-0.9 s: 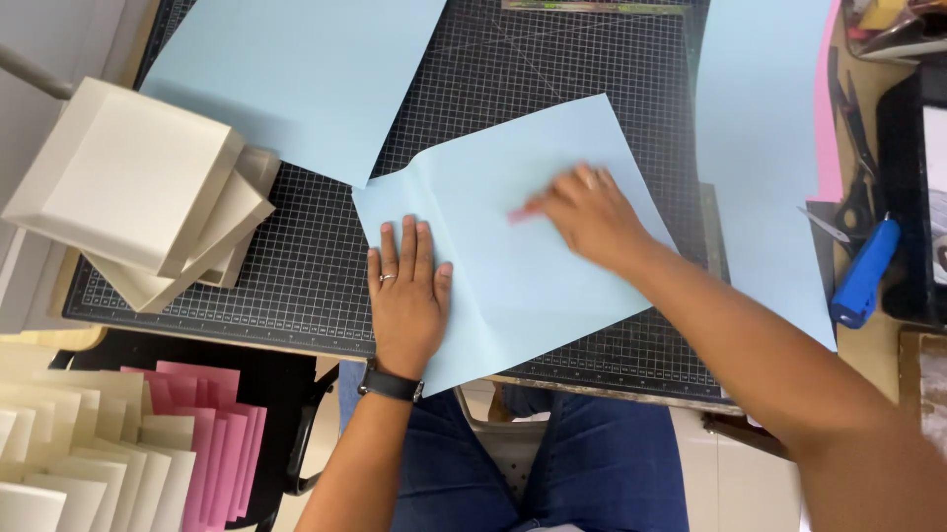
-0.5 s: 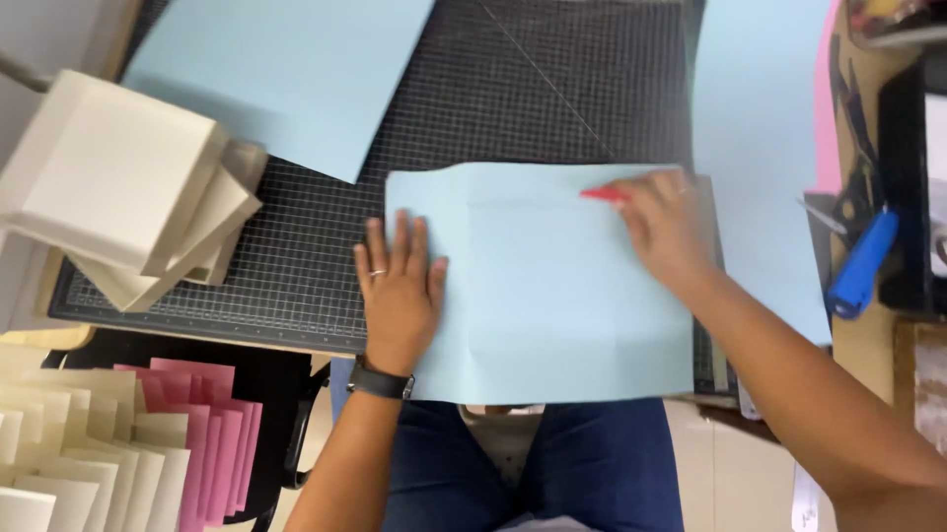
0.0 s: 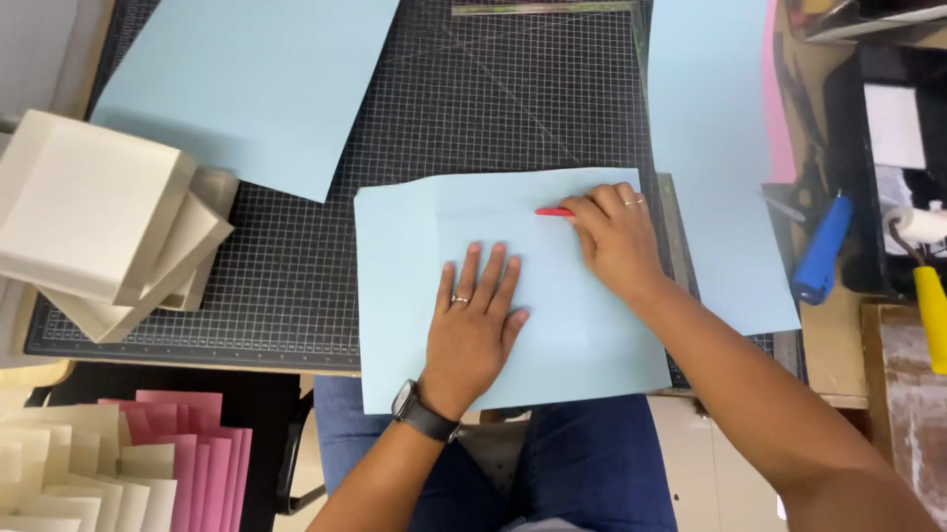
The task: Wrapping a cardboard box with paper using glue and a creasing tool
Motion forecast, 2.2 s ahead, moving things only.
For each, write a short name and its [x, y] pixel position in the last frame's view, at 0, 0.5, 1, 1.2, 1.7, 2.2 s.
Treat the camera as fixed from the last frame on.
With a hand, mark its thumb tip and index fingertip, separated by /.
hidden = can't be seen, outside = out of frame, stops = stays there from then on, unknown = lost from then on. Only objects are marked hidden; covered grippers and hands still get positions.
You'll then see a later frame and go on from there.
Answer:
red creasing tool: [559, 211] [564, 201] [554, 201] [560, 287] [508, 322] [502, 344]
left hand: [526, 313]/[516, 260] [527, 319]/[514, 265] [530, 375]/[525, 322] [529, 387]/[522, 334] [528, 425]/[519, 368] [525, 438]/[516, 391]
right hand: [569, 215]/[564, 208] [574, 208]/[571, 196] [567, 207]/[563, 200] [583, 299]/[566, 284] [530, 329]/[506, 318] [521, 346]/[487, 348]

